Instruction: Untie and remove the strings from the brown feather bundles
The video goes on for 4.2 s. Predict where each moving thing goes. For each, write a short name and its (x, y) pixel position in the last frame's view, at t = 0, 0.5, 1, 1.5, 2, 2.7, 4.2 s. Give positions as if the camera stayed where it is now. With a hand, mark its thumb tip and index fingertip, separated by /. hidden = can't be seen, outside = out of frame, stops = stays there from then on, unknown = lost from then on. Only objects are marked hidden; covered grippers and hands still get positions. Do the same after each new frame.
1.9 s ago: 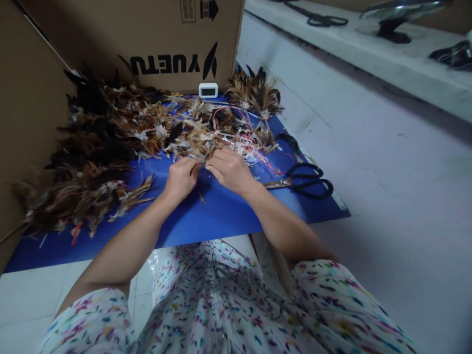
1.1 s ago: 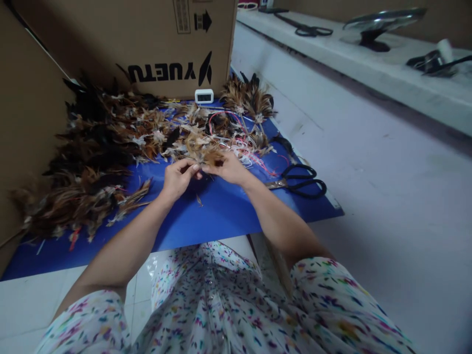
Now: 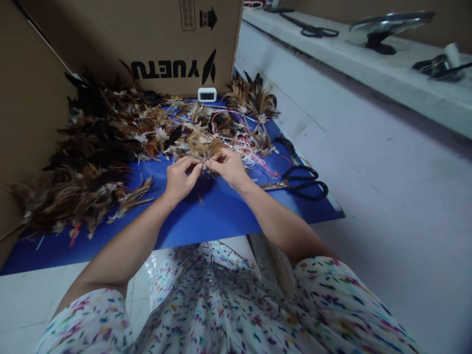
small brown feather bundle: (206, 163) (206, 164) (206, 165) (204, 166) (202, 166) (207, 167) (210, 173)
left hand: (201, 165)/(201, 168) (200, 164)/(203, 167) (204, 164)/(201, 167) (203, 163)/(200, 166) (203, 163)/(197, 165) (205, 164)/(199, 164) (215, 173)/(207, 169)
right hand: (205, 162)/(212, 162) (203, 163)/(215, 162) (202, 166)/(212, 164) (202, 168)/(209, 168) (203, 171)/(205, 169) (208, 165)/(210, 165) (207, 166)/(209, 169)

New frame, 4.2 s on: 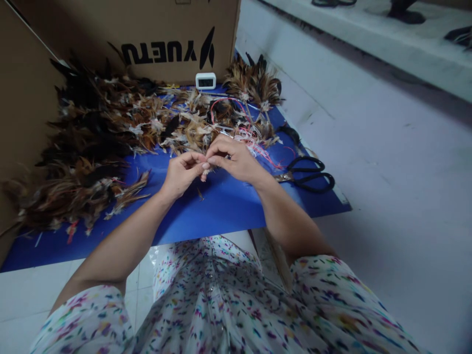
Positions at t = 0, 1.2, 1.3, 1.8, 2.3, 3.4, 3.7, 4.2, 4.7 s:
left hand: (213, 166)/(206, 162) (210, 163)/(204, 162) (210, 163)/(204, 162) (209, 163)/(203, 162) (210, 163)/(202, 162) (207, 164)/(198, 160) stops

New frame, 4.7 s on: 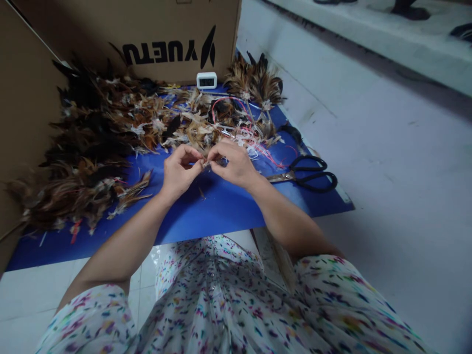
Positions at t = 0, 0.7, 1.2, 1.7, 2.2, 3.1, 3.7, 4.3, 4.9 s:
left hand: (209, 163)/(198, 158) (209, 163)/(201, 158) (205, 161)/(201, 158) (206, 161)/(199, 157) (206, 162)/(197, 155) (203, 156)/(190, 151) (205, 158)/(200, 150) (205, 159)/(205, 157) (210, 159)/(203, 157)
right hand: (213, 161)/(210, 164) (209, 162)/(209, 159) (203, 161)/(206, 158) (204, 160)/(205, 161) (203, 161)/(205, 163) (202, 163)/(203, 163) (208, 159)/(203, 164) stops

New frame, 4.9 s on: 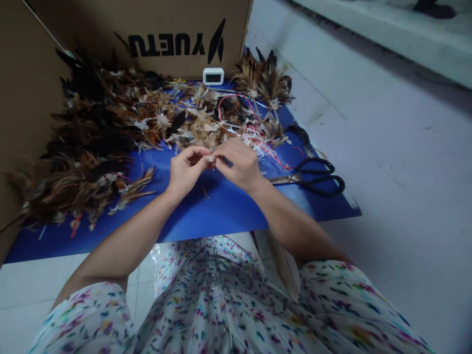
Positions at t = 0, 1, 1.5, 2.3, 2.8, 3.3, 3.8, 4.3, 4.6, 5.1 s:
small brown feather bundle: (211, 160) (211, 162) (210, 163) (211, 163) (212, 164) (212, 163) (212, 163) (213, 164) (214, 166) (215, 169)
right hand: (215, 155)/(212, 161) (209, 159)/(211, 156) (205, 159)/(212, 156) (205, 157)/(212, 156) (205, 160)/(214, 159) (208, 157)/(214, 158) (209, 155)/(215, 157) (211, 156)/(215, 157) (211, 161)/(214, 159) (211, 164)/(212, 155)

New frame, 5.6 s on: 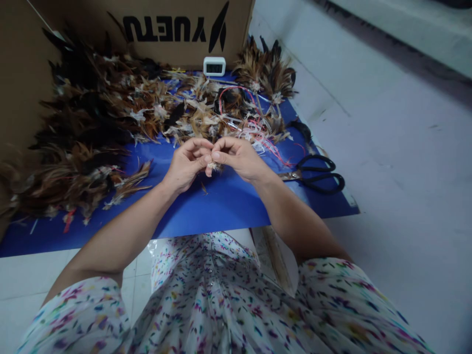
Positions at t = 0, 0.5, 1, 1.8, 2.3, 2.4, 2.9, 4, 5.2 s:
left hand: (217, 159)/(210, 148) (218, 157)/(207, 153) (220, 155)/(207, 152) (216, 150)/(203, 152) (212, 153)/(200, 149) (213, 154)/(200, 150) (210, 152)/(200, 151) (210, 149)/(196, 147) (211, 147)/(192, 145)

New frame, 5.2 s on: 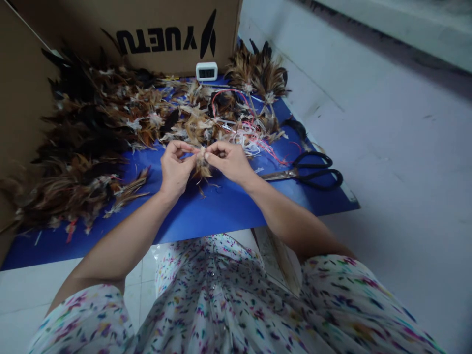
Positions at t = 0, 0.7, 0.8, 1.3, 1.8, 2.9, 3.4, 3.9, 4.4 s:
small brown feather bundle: (203, 163) (204, 164) (205, 164) (207, 161) (208, 159) (211, 154) (210, 155) (208, 158) (207, 159)
left hand: (205, 152)/(187, 150) (206, 153)/(188, 150) (207, 154)/(189, 151) (204, 154)/(187, 150) (204, 154)/(186, 150) (201, 151)/(183, 149) (200, 149)/(184, 147) (213, 160)/(200, 148) (207, 154)/(200, 153)
right hand: (204, 155)/(206, 158) (206, 156)/(205, 160) (206, 156)/(206, 161) (211, 154)/(210, 158) (214, 153)/(211, 157) (219, 146)/(214, 149) (218, 147)/(214, 151) (212, 150)/(209, 154) (209, 152)/(207, 154)

